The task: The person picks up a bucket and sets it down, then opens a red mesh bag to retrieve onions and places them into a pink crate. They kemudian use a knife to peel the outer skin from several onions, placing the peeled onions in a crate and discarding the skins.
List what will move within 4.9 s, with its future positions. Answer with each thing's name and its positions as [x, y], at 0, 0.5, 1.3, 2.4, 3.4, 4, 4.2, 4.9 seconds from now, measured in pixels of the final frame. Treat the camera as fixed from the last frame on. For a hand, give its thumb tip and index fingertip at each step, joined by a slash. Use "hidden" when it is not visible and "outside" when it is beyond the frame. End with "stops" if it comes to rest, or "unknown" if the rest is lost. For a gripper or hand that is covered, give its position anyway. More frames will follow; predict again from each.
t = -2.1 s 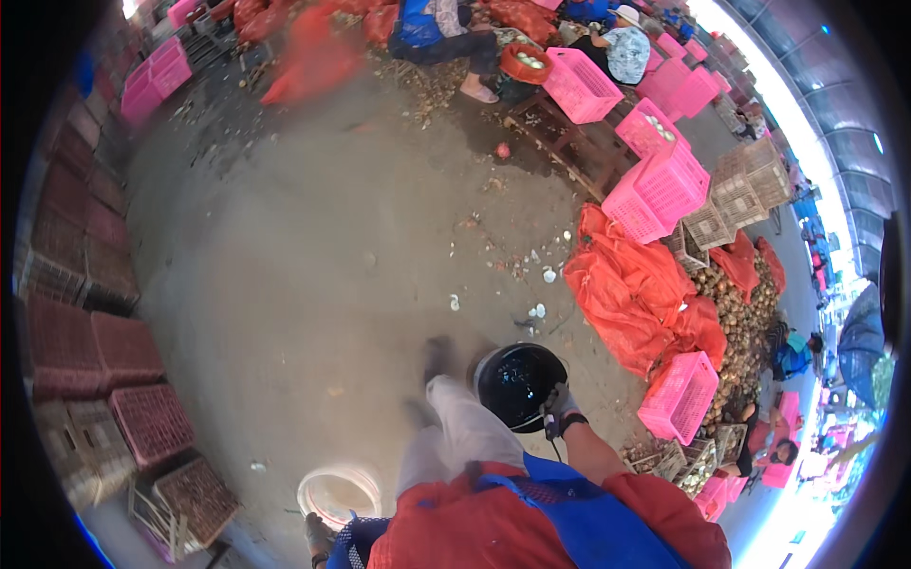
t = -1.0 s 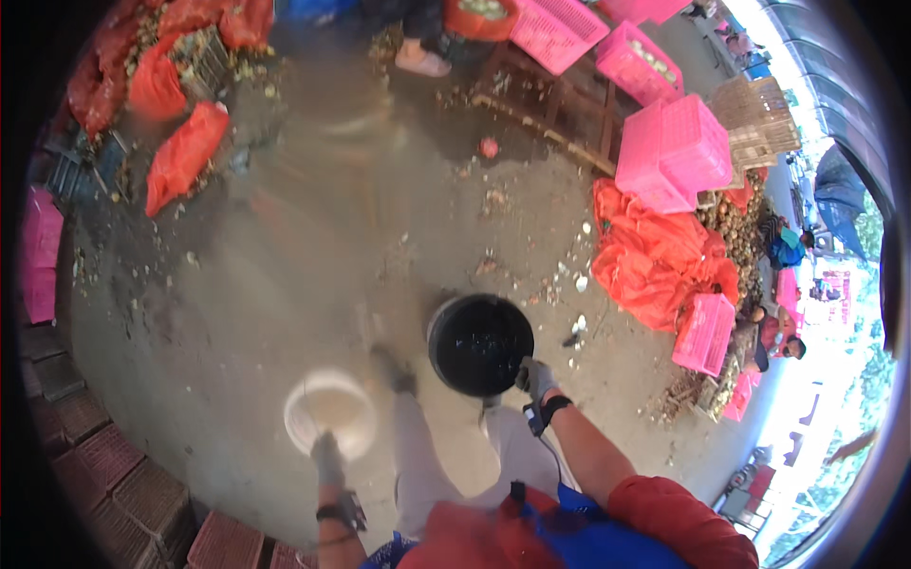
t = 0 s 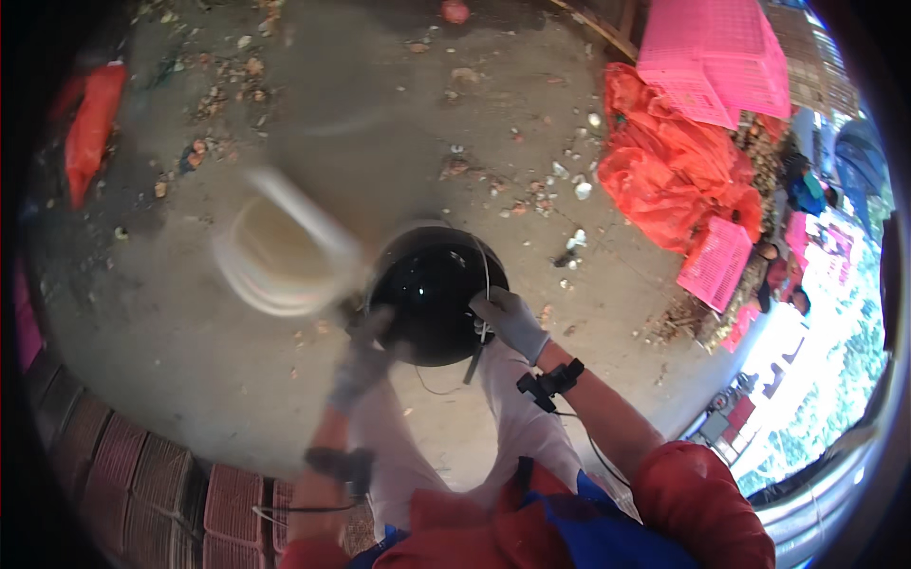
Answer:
black bucket: [436, 294] [439, 294] [416, 304] [362, 296] [362, 293] stops
left hand: [407, 342]/[394, 314] [469, 359]/[467, 364] [443, 383]/[438, 390] [319, 351]/[322, 358] [300, 362]/[304, 367] [298, 353]/[299, 355] [303, 358]/[305, 361] [287, 351]/[293, 360]
right hand: [480, 303]/[481, 305] [523, 268]/[521, 268] [485, 288]/[472, 301] [432, 308]/[422, 326] [420, 320]/[408, 319] [430, 317]/[415, 318] stops

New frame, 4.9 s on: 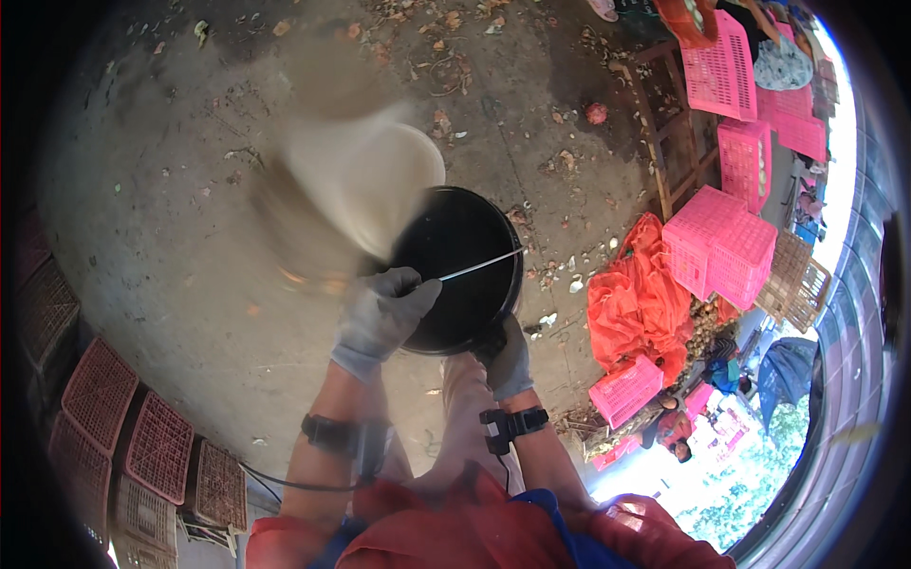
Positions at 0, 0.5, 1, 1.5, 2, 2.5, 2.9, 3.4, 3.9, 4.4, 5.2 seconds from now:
black bucket: [450, 269] [448, 270] [447, 272] [449, 273] [471, 279] [499, 297] [506, 299] [486, 299] [459, 347] [388, 403] [115, 106]
left hand: [432, 284]/[418, 294] [430, 289]/[415, 296] [429, 289]/[414, 296] [433, 286]/[419, 293] [511, 359]/[491, 356] [509, 350]/[502, 338] [354, 349]/[353, 328] [191, 458]/[188, 456] [129, 454]/[133, 451] [141, 452]/[146, 455] unknown
right hand: [511, 315]/[490, 313] [505, 318]/[485, 319] [501, 320]/[483, 318] [502, 322]/[484, 319] [516, 315]/[500, 313] [536, 328]/[526, 316] [531, 319]/[517, 328] [527, 321]/[507, 317] [510, 358]/[508, 374] [428, 429]/[431, 433] [151, 85]/[146, 109]

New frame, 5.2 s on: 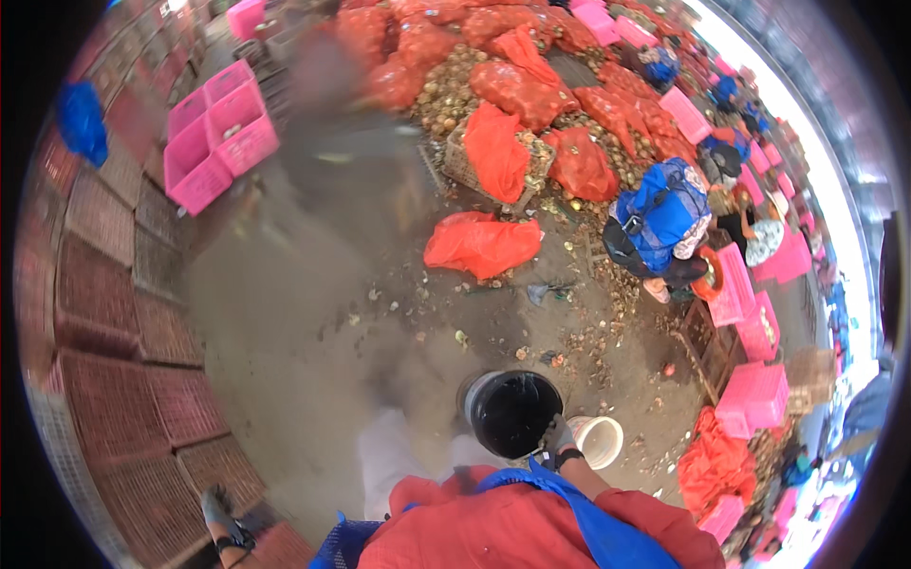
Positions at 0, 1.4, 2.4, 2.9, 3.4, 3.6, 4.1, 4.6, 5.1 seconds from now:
black bucket: [512, 413] [404, 257] [344, 144] [356, 119] [343, 117] stops
left hand: [207, 482]/[214, 484] [211, 153]/[216, 160] [214, 143]/[214, 147] [217, 172]/[218, 178] [278, 98]/[280, 105] [289, 88]/[295, 89] [345, 82]/[348, 86] [364, 68]/[367, 72] [346, 76]/[349, 83]
right hand: [552, 412]/[551, 423] [413, 236]/[408, 242] [345, 109]/[342, 112] [349, 88]/[345, 92] [342, 109]/[345, 117] [339, 59]/[343, 60] outside outside outside

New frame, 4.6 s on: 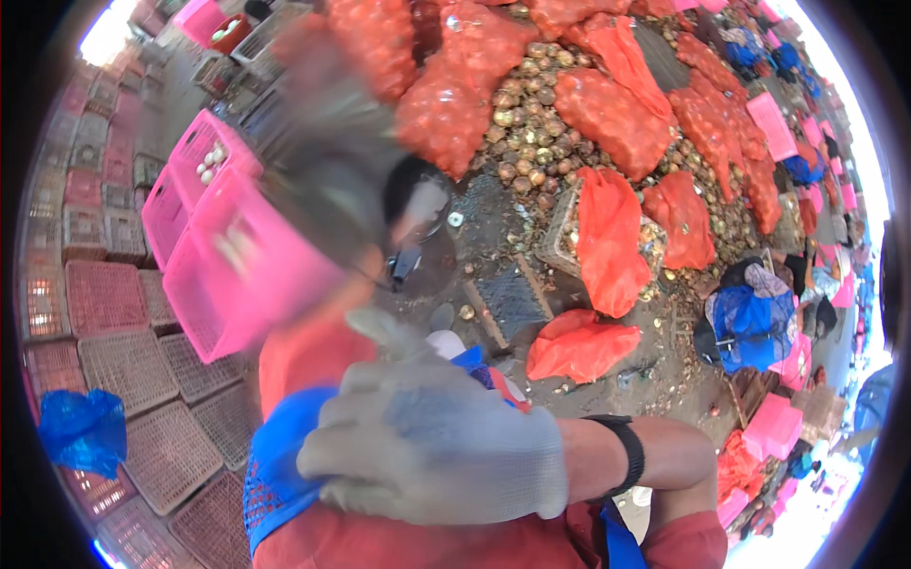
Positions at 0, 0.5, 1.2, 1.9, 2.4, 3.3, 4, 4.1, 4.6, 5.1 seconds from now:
empty red mesh bag: [609, 242] [609, 242] [609, 242] [618, 254] [580, 275] [650, 264] [476, 163] [469, 169] [376, 211] [383, 208]
left hand: [453, 216]/[457, 214] [417, 217]/[420, 215] [520, 58]/[518, 62] [565, 332]/[559, 329] [595, 250]/[594, 265] [567, 273]/[574, 257] [405, 197]/[398, 192] [391, 199]/[401, 206] [325, 228]/[337, 227] [364, 232]/[376, 231]
right hand: [334, 503]/[318, 465] [386, 399]/[384, 384] [629, 368]/[613, 356] [646, 283]/[654, 276] [594, 325]/[604, 301] [698, 277]/[688, 261] [568, 210]/[577, 206] [513, 224]/[520, 219] [424, 289]/[422, 281] [396, 259]/[389, 243]

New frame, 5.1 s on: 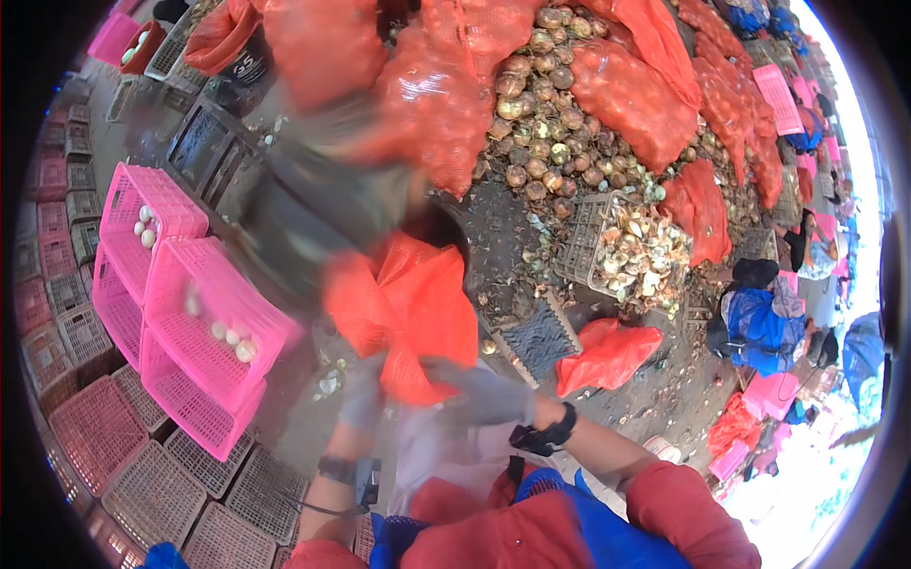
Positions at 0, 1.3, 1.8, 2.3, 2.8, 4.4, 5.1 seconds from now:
empty red mesh bag: [406, 316] [513, 322] [455, 301] [376, 302] [372, 293] [428, 226] [416, 213]
left hand: [388, 355]/[402, 348] [493, 328]/[500, 319] [421, 309]/[430, 306] [273, 314]/[283, 297] [322, 284]/[307, 224] [394, 270]/[402, 268] [370, 207]/[367, 182]
right hand: [447, 405]/[430, 377] [503, 306]/[497, 294] [397, 326]/[393, 301] [364, 352]/[357, 319] [355, 391]/[354, 350] [484, 253]/[477, 248] [490, 241]/[489, 229]

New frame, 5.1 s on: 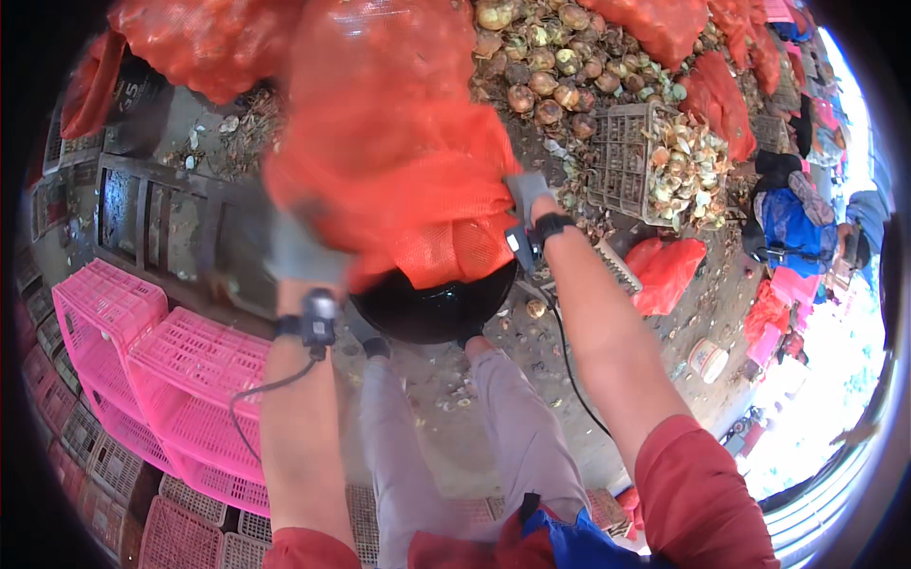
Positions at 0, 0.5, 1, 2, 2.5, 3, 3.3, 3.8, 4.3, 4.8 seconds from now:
empty red mesh bag: [406, 199] [431, 264] [434, 265] [440, 251] [420, 255] [426, 250] stops
pink crate with peeled onions: [214, 387] [214, 387] [214, 387] [214, 387] [215, 384] [206, 339] [211, 323] [235, 289] stops
empty pink crate: [221, 477] [221, 477] [221, 477] [221, 477] [221, 477] [221, 477] [221, 477] [226, 470] [221, 452] [192, 439]
left hand: [339, 218]/[321, 185] [350, 317]/[354, 304] [376, 341]/[376, 335] [279, 351]/[275, 336] [249, 388]/[234, 378] [250, 286]/[224, 283] [217, 397]/[207, 383] [260, 458]/[252, 461] [263, 427]/[256, 420] [236, 388]/[219, 379]
right hand: [512, 203]/[505, 186] [515, 273]/[509, 276] [488, 310]/[485, 301] [457, 252]/[453, 238] [462, 267]/[453, 246] [281, 329]/[278, 286] [310, 295]/[305, 254] [273, 253]/[277, 231] [275, 252]/[278, 232] [274, 245]/[276, 222]

